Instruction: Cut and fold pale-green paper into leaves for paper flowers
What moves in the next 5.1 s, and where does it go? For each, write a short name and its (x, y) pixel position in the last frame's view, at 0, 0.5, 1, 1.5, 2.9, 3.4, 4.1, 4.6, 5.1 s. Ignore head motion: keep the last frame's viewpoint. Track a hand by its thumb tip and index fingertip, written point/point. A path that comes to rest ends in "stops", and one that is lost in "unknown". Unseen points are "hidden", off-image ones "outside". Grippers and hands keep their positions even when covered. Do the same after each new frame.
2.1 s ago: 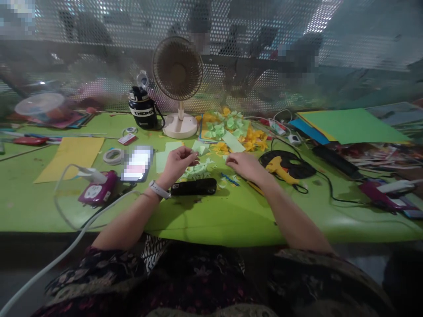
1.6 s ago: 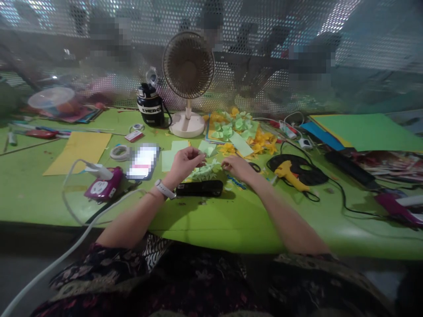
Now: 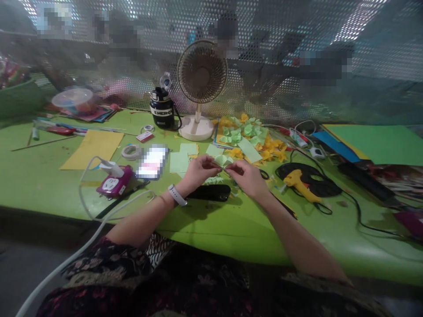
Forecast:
left hand: (224, 172)/(215, 164) (224, 168)/(214, 164) (219, 165)/(210, 159) (219, 165)/(210, 159) (222, 171)/(215, 171) (224, 173)/(217, 172) stops
right hand: (226, 170)/(227, 171) (229, 169)/(227, 168) (229, 184)/(222, 185) (229, 183)/(225, 182) (228, 175)/(230, 176) (229, 172)/(231, 174) stops

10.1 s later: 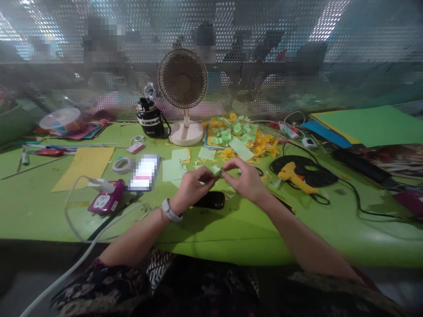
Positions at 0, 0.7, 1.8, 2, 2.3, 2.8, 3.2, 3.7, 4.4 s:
left hand: (218, 180)/(212, 179) (219, 180)/(213, 180) (215, 175)/(212, 171) (215, 175)/(213, 167) (213, 175)/(214, 168) (209, 168)/(211, 166) (209, 168)/(210, 164) (199, 157)/(195, 152) (172, 138)/(168, 135)
right hand: (222, 173)/(224, 170) (223, 173)/(223, 167) (223, 170)/(221, 170) (222, 170)/(219, 169) (222, 171)/(216, 168) (225, 171)/(221, 166) (223, 168)/(222, 168) (226, 173)/(227, 176) (222, 153)/(225, 154)

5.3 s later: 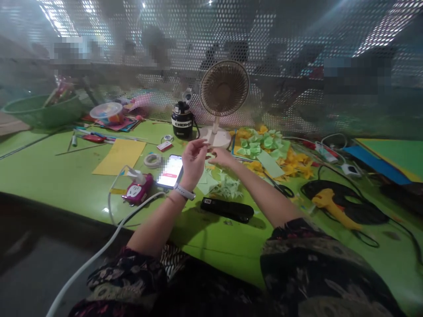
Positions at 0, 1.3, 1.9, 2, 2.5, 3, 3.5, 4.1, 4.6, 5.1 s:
pale-green paper rectangle: hidden (213, 157) (208, 157) (215, 160) (246, 171) (246, 172) (245, 173) (247, 174) stops
left hand: (207, 145)/(205, 142) (209, 152)/(207, 155) (198, 145)/(199, 151) (206, 148)/(205, 154) (230, 160)/(231, 166) (243, 176)/(238, 162) stops

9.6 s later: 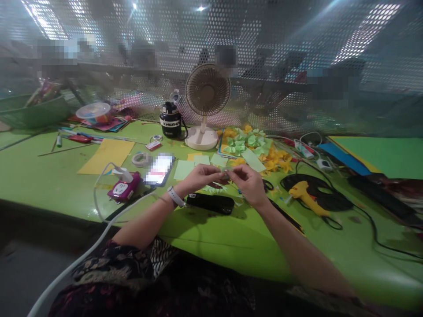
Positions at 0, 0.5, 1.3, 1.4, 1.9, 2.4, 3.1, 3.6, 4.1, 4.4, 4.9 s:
pale-green paper rectangle: (224, 173) (225, 174) (225, 176) (225, 176) (225, 178) (224, 175) (218, 168) (221, 172) (219, 168) (219, 165) (218, 164)
black-handled scissors: (266, 185) (266, 185) (266, 185) (266, 185) (266, 185) (266, 185) (266, 185) (265, 182) (254, 175) (239, 167) (224, 173)
left hand: (226, 175)/(227, 177) (226, 175)/(228, 177) (226, 175)/(228, 178) (225, 175)/(227, 178) (225, 176)/(222, 182) (228, 180)/(223, 185) (221, 166)/(214, 170) (223, 169)/(212, 170) (224, 168)/(214, 172) (221, 164)/(213, 168) (220, 163)/(211, 168)
right hand: (226, 173)/(230, 175) (225, 173)/(230, 175) (225, 173)/(230, 175) (225, 173)/(231, 174) (226, 173)/(233, 182) (226, 173)/(233, 184) (264, 182)/(265, 183) (268, 189)/(272, 189) unknown

